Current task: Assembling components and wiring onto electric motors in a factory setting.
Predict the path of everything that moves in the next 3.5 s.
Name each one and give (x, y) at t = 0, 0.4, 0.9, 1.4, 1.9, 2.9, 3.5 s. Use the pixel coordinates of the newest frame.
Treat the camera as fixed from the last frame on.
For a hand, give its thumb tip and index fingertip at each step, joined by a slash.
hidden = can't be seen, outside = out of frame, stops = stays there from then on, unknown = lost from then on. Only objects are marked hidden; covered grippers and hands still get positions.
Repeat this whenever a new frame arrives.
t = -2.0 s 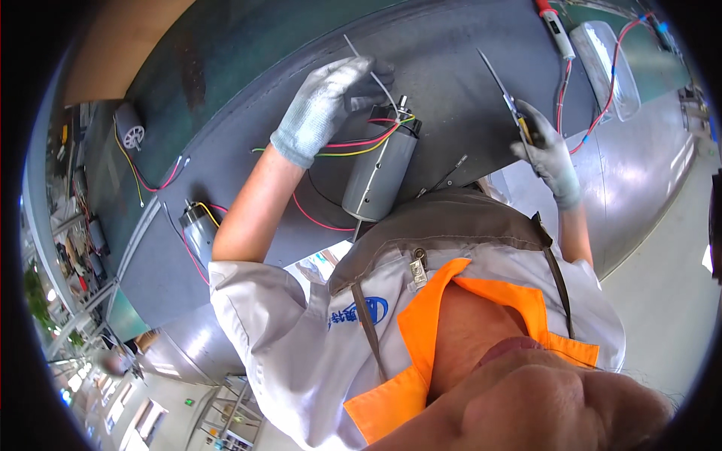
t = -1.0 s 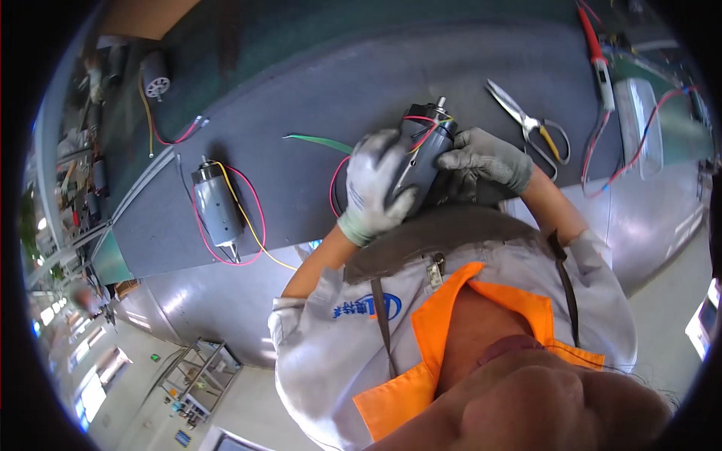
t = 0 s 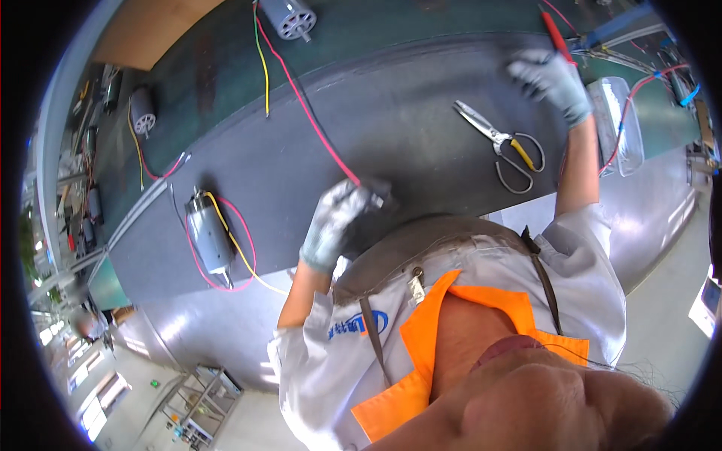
red and white test probe: (562, 47) (562, 47) (562, 47) (572, 57) (419, 35) (572, 67) (572, 67)
blue test cable with clip: hidden (471, 149) (461, 136) (411, 133) (412, 147) (415, 155) (623, 0)
left hand: (365, 190)/(378, 186) (359, 124)/(377, 127) (380, 126)/(399, 126) (343, 122)/(357, 113) (349, 122)/(368, 118) (340, 119)/(363, 116) (235, 151)/(252, 117)
right hand: (517, 65)/(514, 63) (429, 155)/(402, 130) (423, 142)/(394, 105) (545, 82)/(560, 62) (458, 49)/(452, 31) (479, 159)/(452, 130) outside

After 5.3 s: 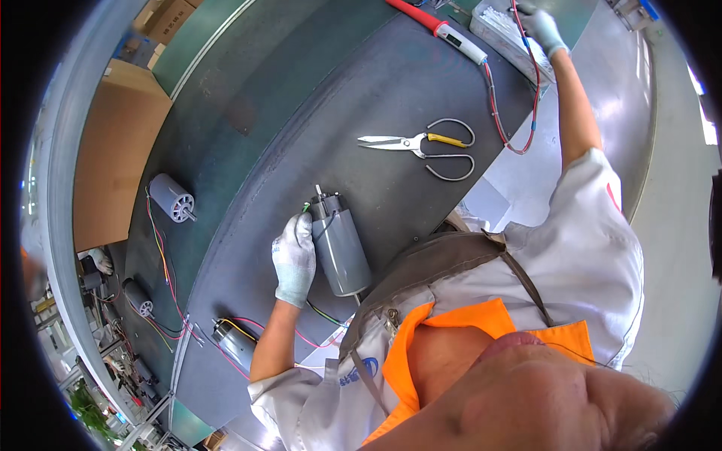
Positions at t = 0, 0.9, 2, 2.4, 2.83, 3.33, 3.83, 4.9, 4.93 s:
grey electric motor with wires: (340, 248) (355, 242) (374, 245) stops
white zip tie: hidden hidden (339, 253) (338, 241) (311, 211) (335, 196) (359, 179) hidden hidden
left hand: (305, 218)/(303, 217) (327, 211)/(323, 209) (319, 226)/(313, 258) (304, 214)/(320, 248) (311, 211)/(316, 208) (334, 210)/(337, 202) (351, 195)/(350, 185) (360, 197)/(360, 181) (359, 198)/(357, 181)
right hand: (507, 19)/(501, 15) (541, 32)/(533, 17) (356, 227)/(335, 198) (361, 231)/(338, 209) (343, 227)/(323, 195) (349, 190)/(335, 174) (360, 194)/(341, 176) (365, 186)/(354, 170) (368, 185)/(359, 170)

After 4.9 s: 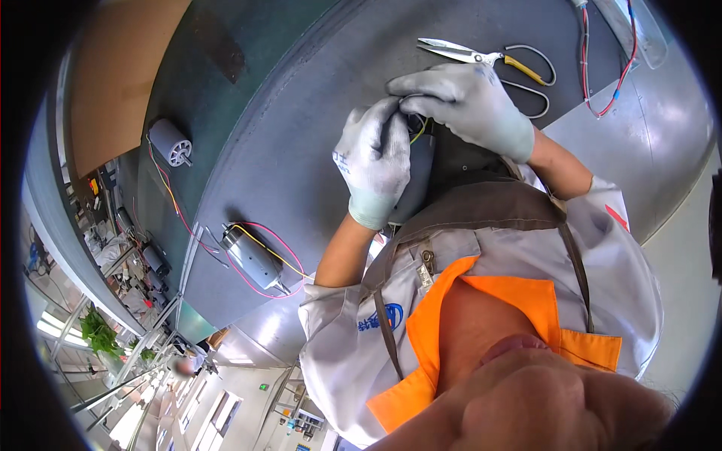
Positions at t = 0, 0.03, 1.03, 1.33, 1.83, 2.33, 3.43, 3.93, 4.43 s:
scissors with yellow grip: (487, 60) (487, 60) (487, 60) (487, 60) (536, 91) (475, 118) (505, 66) stops
blue test cable with clip: hidden hidden hidden hidden hidden hidden hidden (477, 34) (476, 113)
white zip tie: hidden hidden (438, 132) (421, 88) (403, 65) (406, 74) hidden hidden hidden
left hand: (396, 116)/(397, 98) (395, 117)/(393, 98) (405, 154)/(410, 131) (409, 148)/(404, 128) (416, 64)/(413, 69) (407, 73)/(392, 60) (286, 131)/(280, 110) (370, 157)/(393, 134) (331, 143)/(355, 112)
right hand: (404, 105)/(391, 84) (408, 104)/(397, 85) (449, 88)/(441, 102) (400, 44)/(394, 45) (559, 122)/(549, 85) (487, 148)/(490, 105) outside (440, 59)/(437, 51) (422, 160)/(394, 98)

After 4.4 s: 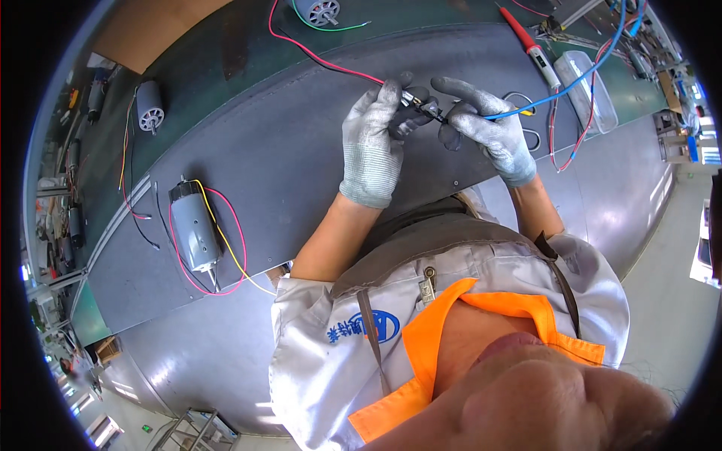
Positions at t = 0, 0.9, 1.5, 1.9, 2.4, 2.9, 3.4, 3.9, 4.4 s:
scissors with yellow grip: (505, 116) (505, 116) (505, 116) (505, 116) (505, 116) (509, 91) stops
grey electric motor with wires: hidden hidden outside outside outside outside outside (400, 85) (420, 100)
red and white test probe: (532, 48) (523, 49) (396, 32) (529, 48) (539, 50) stops
blue test cable with clip: (487, 117) (438, 116) (442, 121) (444, 117) (496, 31) hidden hidden hidden hidden
left hand: (391, 86)/(408, 82) (380, 88)/(398, 85) (386, 89)/(406, 86) (387, 89)/(409, 89) (270, 146)/(244, 140) (503, 104)/(500, 80) (466, 57)/(461, 37) (382, 67)/(370, 45) (318, 110)/(331, 117)
right hand: (457, 121)/(440, 84) (528, 60)/(531, 49) (423, 40)/(411, 28) (522, 84)/(516, 52) (509, 48)/(504, 45) outside outside (423, 147)/(402, 105) (457, 47)/(452, 33)

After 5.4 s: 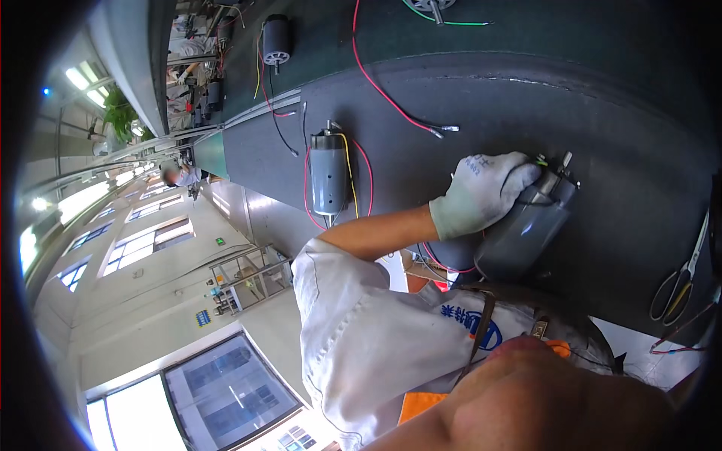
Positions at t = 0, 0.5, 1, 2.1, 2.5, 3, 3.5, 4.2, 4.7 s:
scissors with yellow grip: (689, 268) (689, 268) (689, 268) (689, 268) (689, 268) (689, 268) (689, 268) (689, 268) (694, 283)
grey electric motor with wires: (528, 225) (531, 230) (526, 231) (543, 248) stops
white zip tie: hidden hidden hidden (591, 231) (602, 220) (615, 211) (625, 205) (624, 276) (671, 239)
left hand: (532, 171)/(526, 169) (534, 178)/(536, 168) (554, 185)/(529, 186) (571, 197)/(570, 188) (577, 204)/(576, 195) (602, 222)/(608, 208) (583, 218)/(589, 203) (578, 252)/(589, 237) (631, 257)/(644, 248)

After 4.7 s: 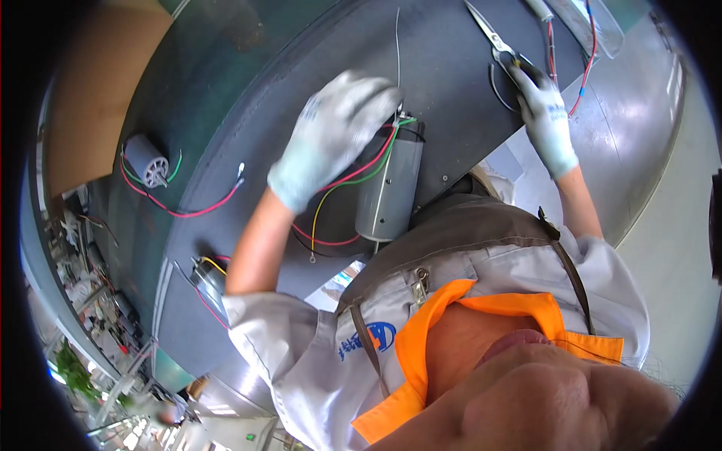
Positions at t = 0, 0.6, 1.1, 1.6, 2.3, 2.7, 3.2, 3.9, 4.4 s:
scissors with yellow grip: (501, 50) (465, 100) (489, 54) (476, 62) stops
grey electric motor with wires: (390, 183) (390, 183) (390, 183) (327, 45) (239, 56) (200, 67) (200, 67) (200, 67) hidden
blue test cable with clip: hidden hidden hidden hidden hidden outside outside (387, 8) (327, 203)
white zip tie: (398, 62) (368, 71) (310, 205) hidden hidden hidden hidden hidden hidden
left hand: (389, 115)/(393, 97) (349, 53)/(375, 57) (323, 213)/(338, 171) (328, 54)/(284, 44) (280, 169)/(288, 141) (300, 220)/(314, 194) (324, 179)/(343, 161) (293, 138)/(310, 118) (281, 139)/(294, 117)
right hand: (524, 94)/(515, 64) (484, 135)/(463, 87) (495, 77)/(489, 40) (349, 49)/(350, 47) unknown

